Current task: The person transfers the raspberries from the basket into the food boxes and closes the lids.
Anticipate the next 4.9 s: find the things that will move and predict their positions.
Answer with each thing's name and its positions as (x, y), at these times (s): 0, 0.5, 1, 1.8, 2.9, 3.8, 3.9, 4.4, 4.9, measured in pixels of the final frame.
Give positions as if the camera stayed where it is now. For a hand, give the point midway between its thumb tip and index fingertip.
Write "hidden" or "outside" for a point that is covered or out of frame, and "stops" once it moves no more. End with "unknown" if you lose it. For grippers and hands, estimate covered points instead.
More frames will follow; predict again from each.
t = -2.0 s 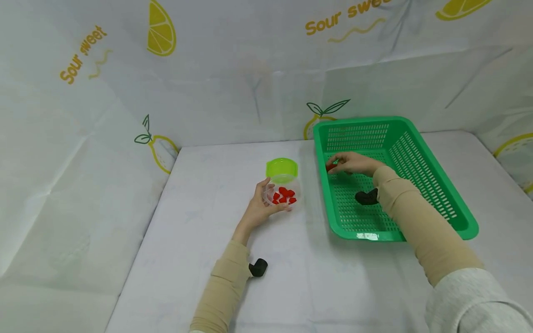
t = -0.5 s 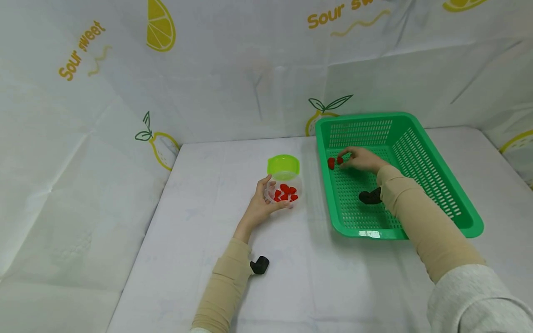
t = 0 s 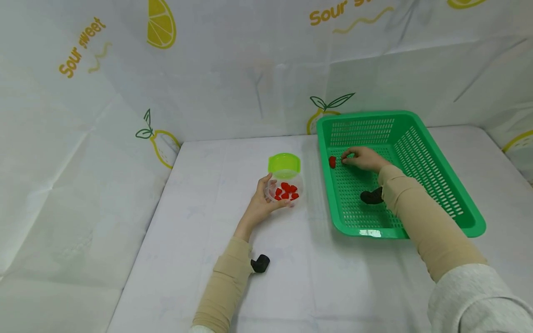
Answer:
red raspberry: (344, 161) (344, 162) (347, 160) (342, 156) (338, 143) (315, 145) (311, 146) (300, 153) (291, 170)
right hand: (349, 160) (351, 158) (352, 162) (347, 157) (344, 143) (320, 146) (316, 146) (305, 153) (297, 171)

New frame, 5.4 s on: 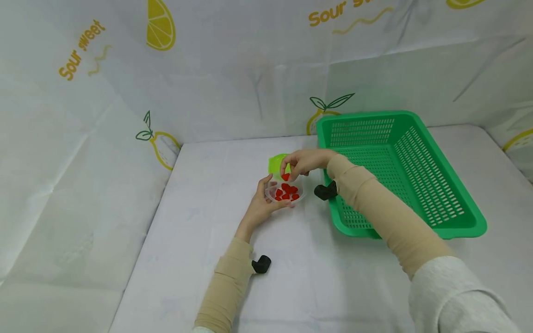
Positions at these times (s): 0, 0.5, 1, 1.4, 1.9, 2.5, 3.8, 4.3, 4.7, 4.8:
red raspberry: (286, 177) (284, 182) (282, 183) (279, 193) stops
right hand: (292, 179) (289, 183) (288, 184) (289, 184) (288, 186) (288, 182) (336, 149) (340, 151) (340, 158) (341, 160)

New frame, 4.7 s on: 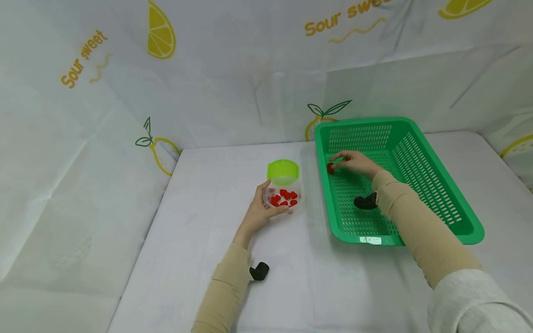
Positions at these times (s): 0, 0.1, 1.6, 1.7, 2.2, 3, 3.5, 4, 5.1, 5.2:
red raspberry: (331, 171) (331, 171) (332, 170) (332, 171) (332, 170) (331, 173) (332, 172) (330, 168) (327, 156) (323, 155)

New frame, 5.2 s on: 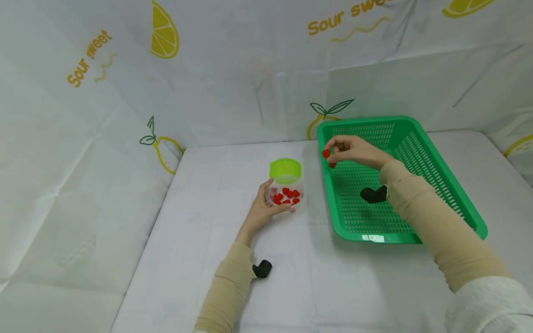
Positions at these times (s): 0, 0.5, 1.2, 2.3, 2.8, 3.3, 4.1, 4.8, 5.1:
red raspberry: (326, 154) (308, 154) (287, 161) (280, 178) (280, 181) (280, 183) (280, 195) stops
right hand: (334, 156) (316, 156) (295, 163) (288, 180) (288, 183) (288, 185) (287, 185) (285, 173) (298, 160)

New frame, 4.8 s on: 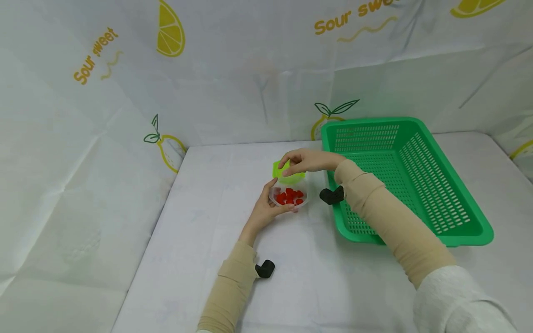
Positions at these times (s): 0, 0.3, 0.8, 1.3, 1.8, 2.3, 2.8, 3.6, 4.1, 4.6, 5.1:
red raspberry: hidden (336, 165) (336, 165) (336, 165) (336, 165) (337, 163) (337, 163) (336, 162) (340, 154) (318, 151) (295, 167)
right hand: (289, 172) (303, 160) (326, 146) (345, 141) (343, 155) (342, 164) (343, 167) (342, 165) (345, 157) (325, 154) (301, 169)

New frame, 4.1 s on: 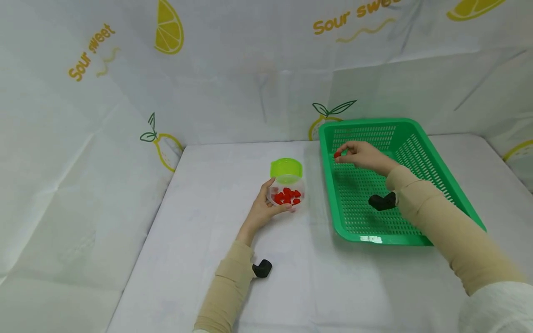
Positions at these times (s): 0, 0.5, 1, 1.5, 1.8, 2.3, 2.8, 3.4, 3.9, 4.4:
red raspberry: (337, 154) (316, 151) (293, 167) (290, 184) (287, 191) stops
left hand: (289, 192) (289, 192) (288, 191) (289, 191) (288, 191) (287, 190) (274, 168) (263, 155) stops
right hand: (343, 157) (323, 153) (299, 169) (297, 186) (296, 192) (294, 188) (293, 155) (302, 150) (310, 145) (309, 140)

